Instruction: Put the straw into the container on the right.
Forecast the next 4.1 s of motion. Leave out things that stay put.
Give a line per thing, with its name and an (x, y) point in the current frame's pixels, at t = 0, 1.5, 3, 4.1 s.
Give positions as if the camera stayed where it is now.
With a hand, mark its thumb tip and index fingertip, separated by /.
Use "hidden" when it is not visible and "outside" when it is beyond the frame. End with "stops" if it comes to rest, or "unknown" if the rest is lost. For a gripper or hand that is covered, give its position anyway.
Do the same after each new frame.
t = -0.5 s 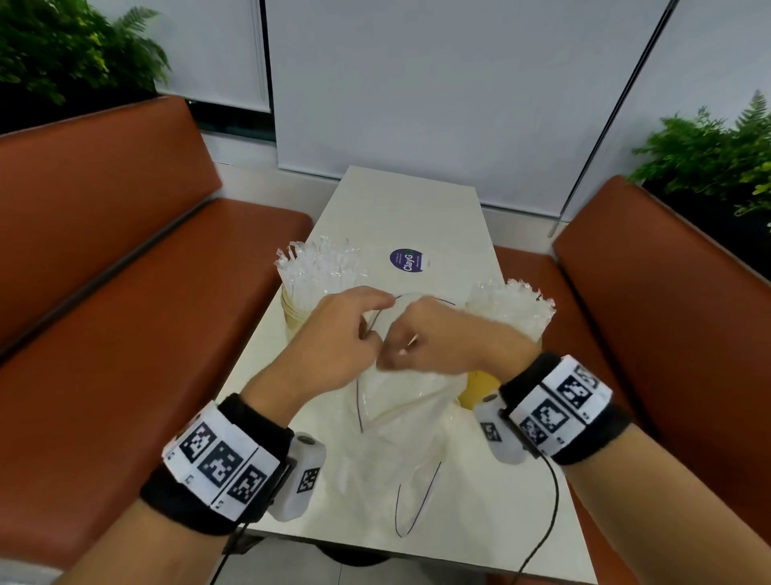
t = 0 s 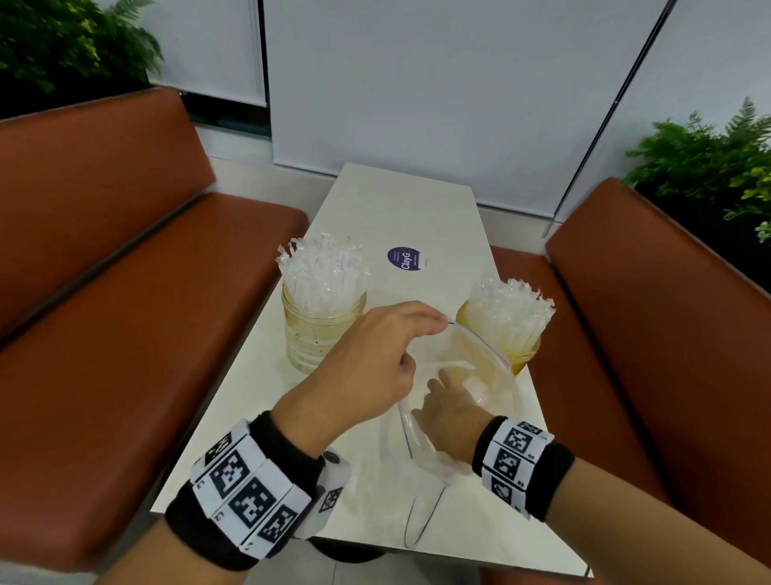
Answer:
clear plastic zip bag: (452, 398) (450, 355) (416, 366) (385, 408)
bundle of clear wrapped straws: hidden (403, 319) (412, 336) (566, 230)
left hand: (392, 352)/(450, 320) (369, 355)/(375, 336) (323, 274)/(338, 280) (280, 308)/(297, 318)
right hand: (440, 435)/(433, 415) (374, 358)/(378, 342) (378, 351)/(385, 354) (544, 205)/(554, 205)

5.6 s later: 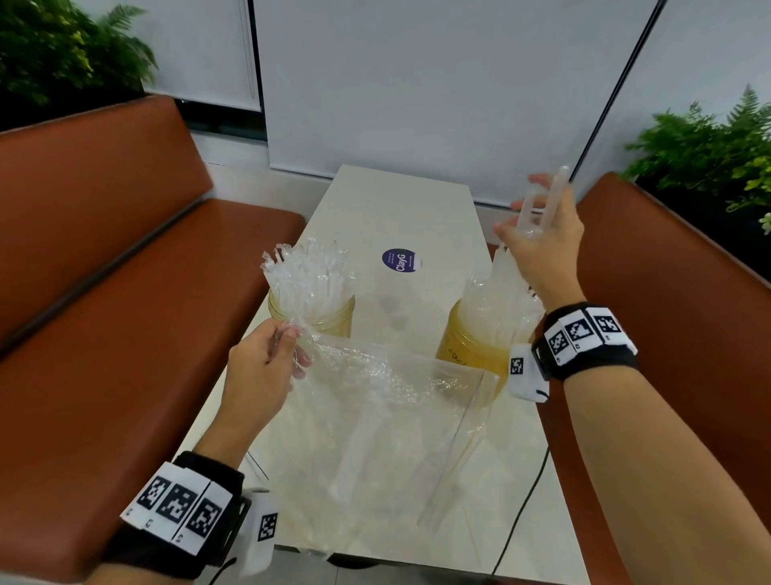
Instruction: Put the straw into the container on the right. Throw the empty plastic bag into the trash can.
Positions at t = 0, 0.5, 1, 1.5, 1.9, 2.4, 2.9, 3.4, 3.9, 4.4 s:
clear plastic zip bag: (385, 428) (383, 431) (385, 433) (388, 431) (387, 432) (363, 407) (330, 408) (318, 452) (324, 422) (351, 409)
bundle of clear wrapped straws: (511, 275) (505, 300) hidden hidden hidden hidden hidden hidden hidden hidden
left hand: (290, 328)/(305, 335) (293, 331)/(307, 341) (295, 334)/(309, 343) (300, 331)/(312, 341) (300, 332)/(310, 343) (251, 323)/(266, 331) (237, 375)/(222, 378) (246, 451)/(236, 435) (241, 377)/(255, 370) (299, 345)/(284, 368)
right hand: (496, 223)/(533, 183) (514, 208)/(558, 175) (505, 249)/(501, 256) (468, 273)/(465, 257) (503, 289)/(509, 274) (428, 356)/(439, 398) (405, 307)/(406, 293) (369, 431)/(376, 380) (397, 410)/(376, 394) (424, 351)/(427, 354)

